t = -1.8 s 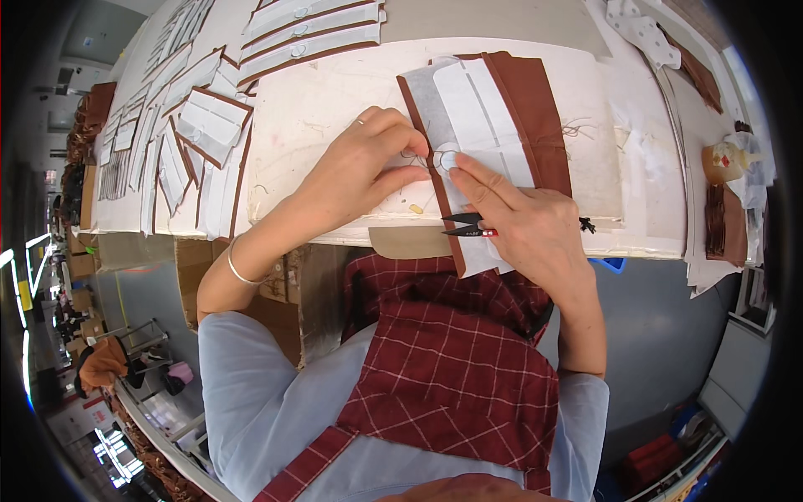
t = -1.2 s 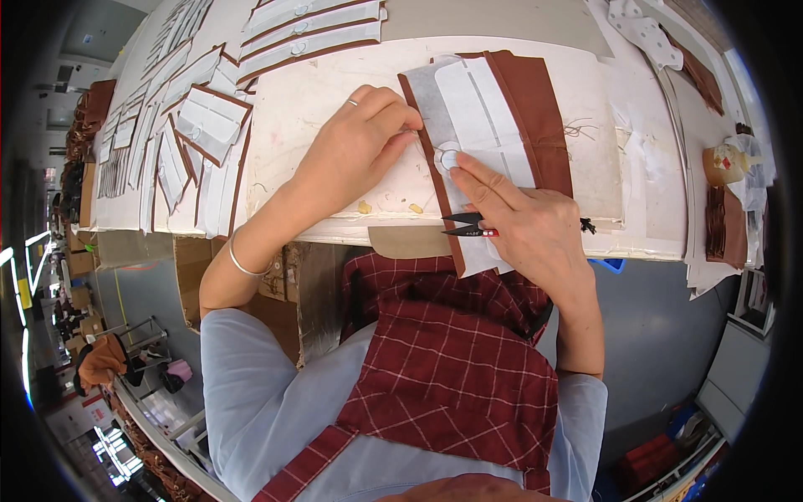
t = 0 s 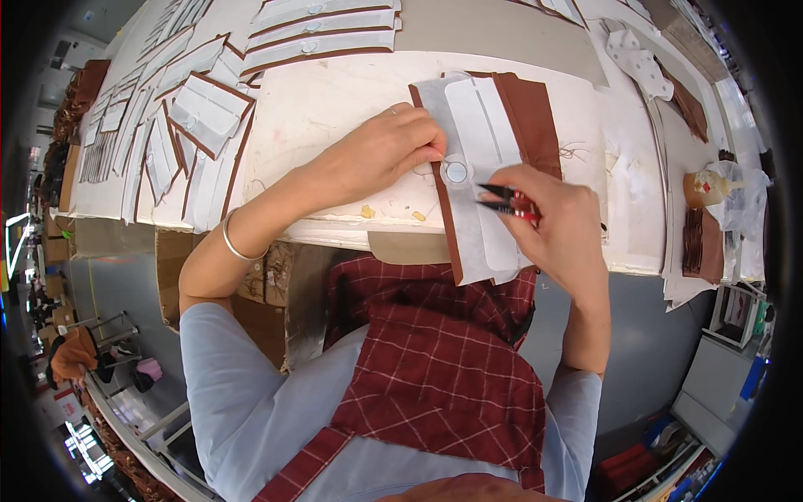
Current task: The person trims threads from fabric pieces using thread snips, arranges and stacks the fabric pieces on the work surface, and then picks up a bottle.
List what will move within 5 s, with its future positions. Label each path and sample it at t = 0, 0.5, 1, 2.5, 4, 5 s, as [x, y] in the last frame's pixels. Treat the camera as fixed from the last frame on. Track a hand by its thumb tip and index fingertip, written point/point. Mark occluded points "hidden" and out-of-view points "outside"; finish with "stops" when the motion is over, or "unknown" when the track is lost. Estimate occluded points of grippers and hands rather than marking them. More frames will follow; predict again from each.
red and black thread snips: [512, 203] [483, 157] [494, 161] [517, 296] [550, 232] [528, 198]
white and brown fabric piece: [477, 169] [472, 177] [474, 183] [227, 155] [229, 163] [229, 163]
white and brown fabric piece: [536, 129] [536, 129] [536, 129] [504, 162] [474, 196] [474, 198]
left hand: [436, 160]/[431, 151] [441, 156]/[434, 146] [430, 144]/[428, 142] [197, 155]/[206, 171] [516, 182]/[510, 171] [523, 182]/[510, 178]
right hand: [492, 211]/[503, 186] [465, 166]/[496, 169] [479, 178]/[507, 179] [476, 255]/[512, 276] [520, 239]/[552, 230] [522, 204]/[547, 212]

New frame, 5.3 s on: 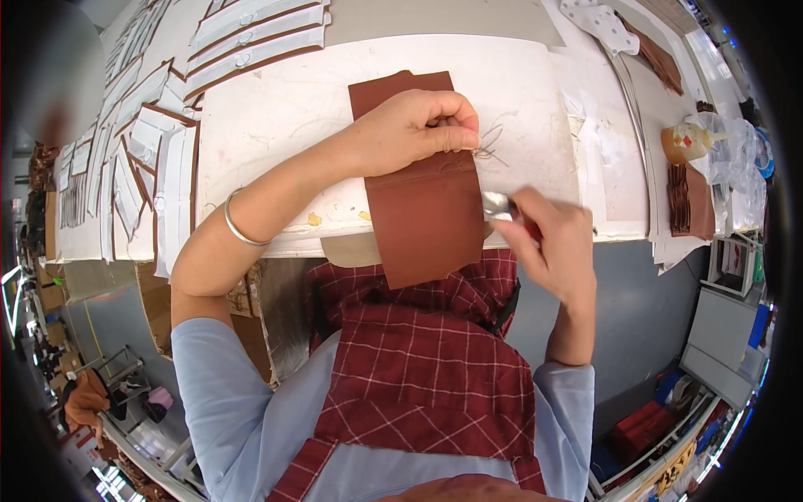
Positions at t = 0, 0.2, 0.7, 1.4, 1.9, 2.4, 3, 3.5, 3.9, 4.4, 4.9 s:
red and black thread snips: [508, 211] [506, 266] [686, 186] [438, 238] [410, 239] stops
white and brown fabric piece: [418, 186] [421, 186] [602, 169] [412, 163] stops
left hand: [476, 143]/[466, 145] [480, 134]/[474, 137] [311, 99]/[301, 97] [324, 172]/[323, 156] [370, 166]/[363, 155] [355, 168]/[352, 159] [373, 159]/[369, 155] [371, 152]/[363, 143] [386, 166]/[374, 156] [368, 144]/[360, 139] [382, 161]/[372, 153]
right hand: [484, 220]/[512, 216] [471, 256]/[494, 235] [642, 155]/[650, 179] [450, 227]/[425, 190] [439, 224]/[401, 188] [432, 225]/[399, 185] [426, 228]/[397, 188] stops

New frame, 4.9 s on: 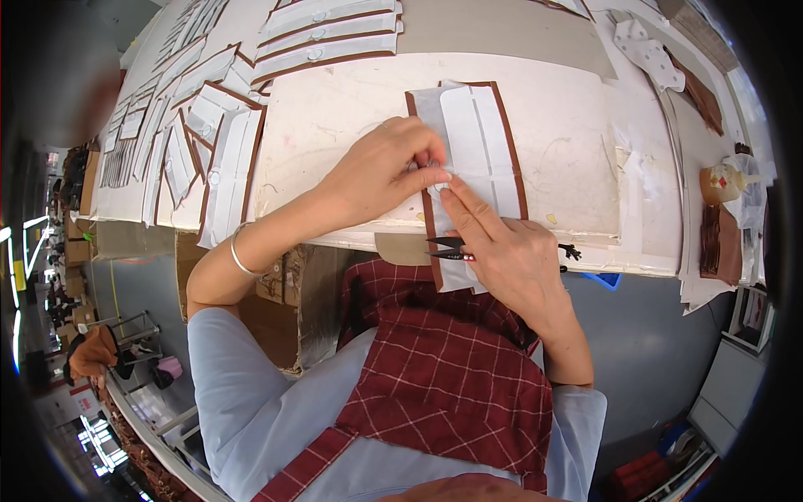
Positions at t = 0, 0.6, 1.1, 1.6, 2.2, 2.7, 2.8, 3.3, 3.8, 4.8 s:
red and black thread snips: [455, 250] [458, 250] [461, 251] [426, 246] [498, 163] [490, 155] [490, 155] [538, 194] [541, 280] [646, 134]
white and brown fabric piece: [232, 173] [232, 173] [232, 173] [232, 173] [232, 173] [232, 173] [232, 173] [232, 173] [232, 173] [194, 177]
white and brown fabric piece: [469, 178] [468, 178] [472, 177] [464, 174] [485, 195] [485, 192] [485, 193] [480, 188] [489, 183] [517, 171]
left hand: [440, 169]/[432, 160] [410, 176]/[409, 161] [411, 174]/[418, 163] [425, 159]/[421, 151] [446, 159]/[437, 154] [449, 158]/[441, 149] [448, 157]/[440, 148] [438, 153]/[427, 149] [170, 237]/[154, 229] [125, 183]/[140, 161]
right hand: [472, 239]/[452, 197] [471, 240]/[450, 198] [476, 242]/[456, 200] [455, 243]/[452, 202] [478, 177]/[506, 168] [469, 173]/[500, 169] [472, 172]/[495, 167] [501, 220]/[539, 200] [496, 283]/[530, 292] [624, 131]/[637, 143]

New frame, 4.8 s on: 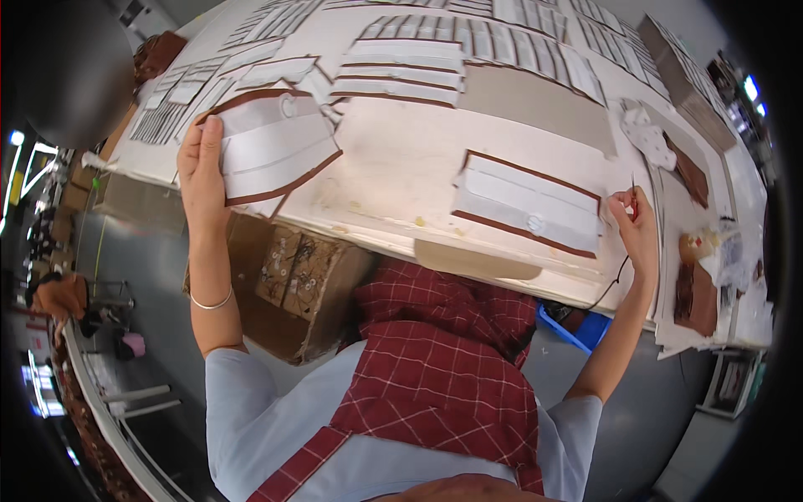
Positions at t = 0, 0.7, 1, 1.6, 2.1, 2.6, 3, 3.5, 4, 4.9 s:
red and black thread snips: [634, 201] hidden hidden hidden hidden [649, 236] stops
white and brown fabric piece: [274, 144] [608, 118] [552, 163] [527, 156] [535, 158] stops
white and brown fabric piece: hidden [287, 167] [287, 167] [287, 167] [287, 167] [287, 167] [287, 167] [287, 167] [295, 183] [351, 150]
left hand: [209, 120]/[227, 111] [569, 170]/[567, 151] [487, 219]/[492, 174] [468, 212]/[472, 149] [474, 209]/[485, 162] [478, 205]/[484, 161] [466, 197]/[475, 148] [298, 178]/[279, 153] [296, 197]/[277, 175] [348, 243]/[307, 166]
right hand: [615, 198]/[626, 209] [641, 124]/[626, 107] [579, 146]/[568, 133] [549, 155]/[546, 148] [595, 163]/[595, 155] [640, 185]/[638, 188] [676, 256]/[676, 262] [586, 199]/[580, 179] [411, 199]/[401, 186] [409, 128]/[392, 110]

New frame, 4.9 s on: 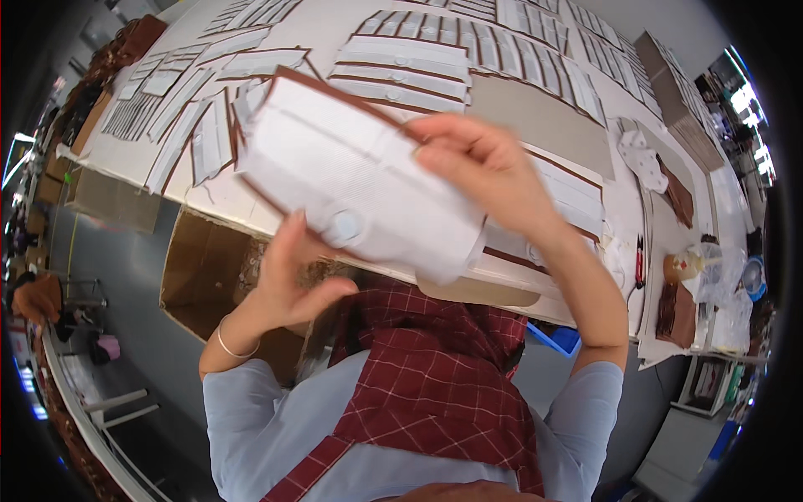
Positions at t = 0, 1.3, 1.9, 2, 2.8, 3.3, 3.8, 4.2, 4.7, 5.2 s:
white and brown fabric piece: [364, 182] [555, 156] stops
white and brown fabric piece: hidden [225, 89] [578, 101] [576, 119] [551, 172] [561, 98] [547, 117] stops
left hand: [348, 278]/[307, 195] [165, 101]/[170, 92] [515, 64]/[530, 68] [510, 91]/[523, 95] [559, 119]/[560, 74] [513, 43]/[496, 20] [508, 83]/[494, 48] [484, 94]/[489, 56] [266, 144]/[245, 114] [281, 103]/[248, 103]
right hand: [429, 156]/[408, 130] [563, 128]/[557, 119] [647, 109]/[579, 94] [652, 112]/[586, 98] [559, 140]/[541, 75] [608, 124]/[605, 114] [591, 140]/[593, 126] [585, 144]/[590, 122] [599, 139]/[609, 109] [469, 151]/[458, 120]

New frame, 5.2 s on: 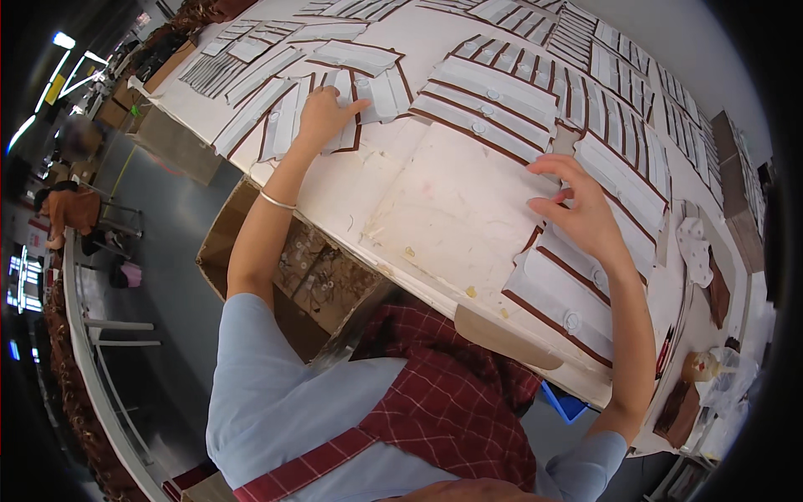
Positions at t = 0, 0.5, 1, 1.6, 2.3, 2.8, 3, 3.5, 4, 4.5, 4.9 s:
white and brown fabric piece: [339, 119] [345, 128] [420, 208] [444, 225] stops
plastic bottle of amber glue: [700, 366] [700, 366] [700, 366] [700, 366] [699, 368] [753, 345] [733, 308] [726, 274] [729, 289] stops
left hand: [367, 106]/[333, 97] [324, 88]/[326, 98] [442, 281]/[444, 307] [454, 263]/[477, 212] [463, 257]/[479, 204] unknown
right hand: [539, 202]/[535, 170] [540, 280]/[545, 241] [529, 324]/[543, 283] [649, 332]/[665, 309] [704, 359]/[705, 360] unknown

